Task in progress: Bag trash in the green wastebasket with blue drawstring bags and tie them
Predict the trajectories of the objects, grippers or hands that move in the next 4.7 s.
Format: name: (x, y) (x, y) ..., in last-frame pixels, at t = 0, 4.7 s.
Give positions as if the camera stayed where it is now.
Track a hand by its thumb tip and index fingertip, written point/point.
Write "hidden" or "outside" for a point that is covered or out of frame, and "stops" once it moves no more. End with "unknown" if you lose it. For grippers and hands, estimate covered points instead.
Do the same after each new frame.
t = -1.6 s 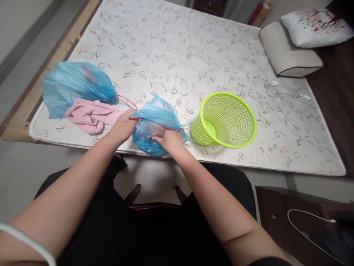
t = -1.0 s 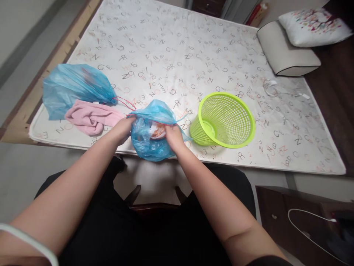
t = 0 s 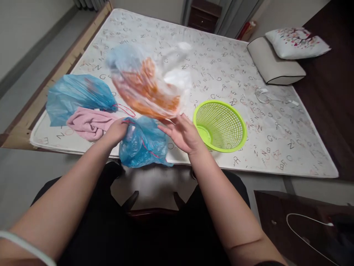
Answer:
blue drawstring trash bag: (143, 142) (206, 140)
white plastic bag of orange scraps: (150, 83) (330, 186)
right hand: (172, 115)/(165, 110) (243, 137)/(234, 141)

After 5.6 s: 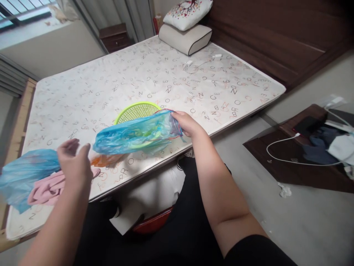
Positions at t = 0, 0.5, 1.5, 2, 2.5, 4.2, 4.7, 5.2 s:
blue drawstring trash bag: (138, 135) (138, 132) (130, 126) (138, 125) (147, 122) (143, 136) (136, 136) (136, 138)
left hand: (95, 143)/(84, 137) (145, 142)/(148, 141) unknown
right hand: (171, 113)/(166, 116) (167, 108)/(161, 108) (157, 86)/(155, 95) (161, 84)/(149, 90) (173, 91)/(168, 94) (174, 126)/(173, 122) (169, 117)/(167, 116) (165, 117)/(164, 109)

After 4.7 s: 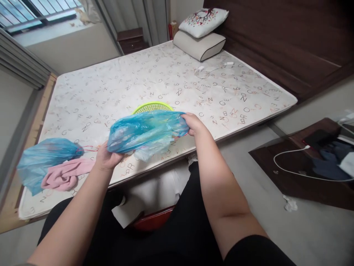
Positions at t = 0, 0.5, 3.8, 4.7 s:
blue drawstring trash bag: (148, 133) (147, 135) (145, 123) (142, 136)
left hand: (118, 136)/(119, 132) (121, 129)/(121, 126) (106, 139)/(104, 132) (113, 158)/(115, 157)
right hand: (180, 117)/(178, 117) (176, 118)/(175, 110) (165, 118)/(165, 118) unknown

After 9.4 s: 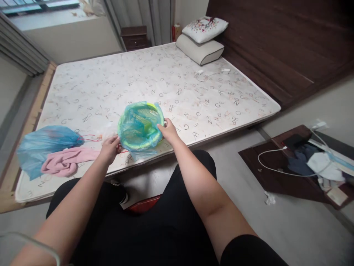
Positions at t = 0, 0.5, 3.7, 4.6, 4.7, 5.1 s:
blue drawstring trash bag: (141, 129) (138, 141) (133, 146) (129, 145) (127, 144) (129, 142)
white plastic bag of orange scraps: (110, 141) (110, 141) (135, 145) stops
green mesh wastebasket: (142, 128) (139, 140) (136, 143) (129, 142) (129, 142) (131, 141)
left hand: (123, 137)/(121, 140) (119, 152)/(119, 153) (121, 152)/(123, 154) (109, 153)/(106, 160) unknown
right hand: (158, 125)/(160, 122) (157, 131)/(157, 129) unknown

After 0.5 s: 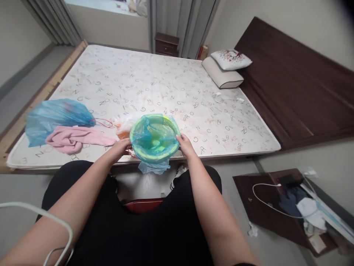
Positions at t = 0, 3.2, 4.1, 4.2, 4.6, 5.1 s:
blue drawstring trash bag: (155, 140) (151, 144) (147, 141) stops
white plastic bag of orange scraps: (124, 129) (150, 143) stops
green mesh wastebasket: (155, 138) (153, 141) (147, 138) stops
left hand: (136, 144)/(134, 145) (138, 146)/(138, 147) (126, 143)/(121, 149) unknown

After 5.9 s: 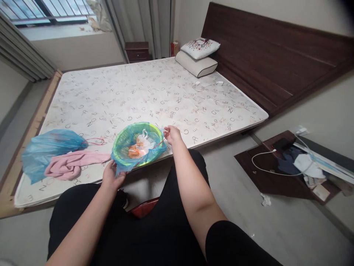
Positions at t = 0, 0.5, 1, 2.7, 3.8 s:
blue drawstring trash bag: (139, 146) (138, 147) (137, 146) (139, 142) (147, 142)
left hand: (116, 160)/(118, 158) (128, 161)/(125, 155) (118, 163)/(118, 161) (120, 126)/(121, 126) (128, 135)/(129, 135)
right hand: (167, 128)/(169, 126) (164, 129)/(165, 125) (160, 133)/(162, 131) (151, 124)/(146, 119) (163, 124)/(165, 128)

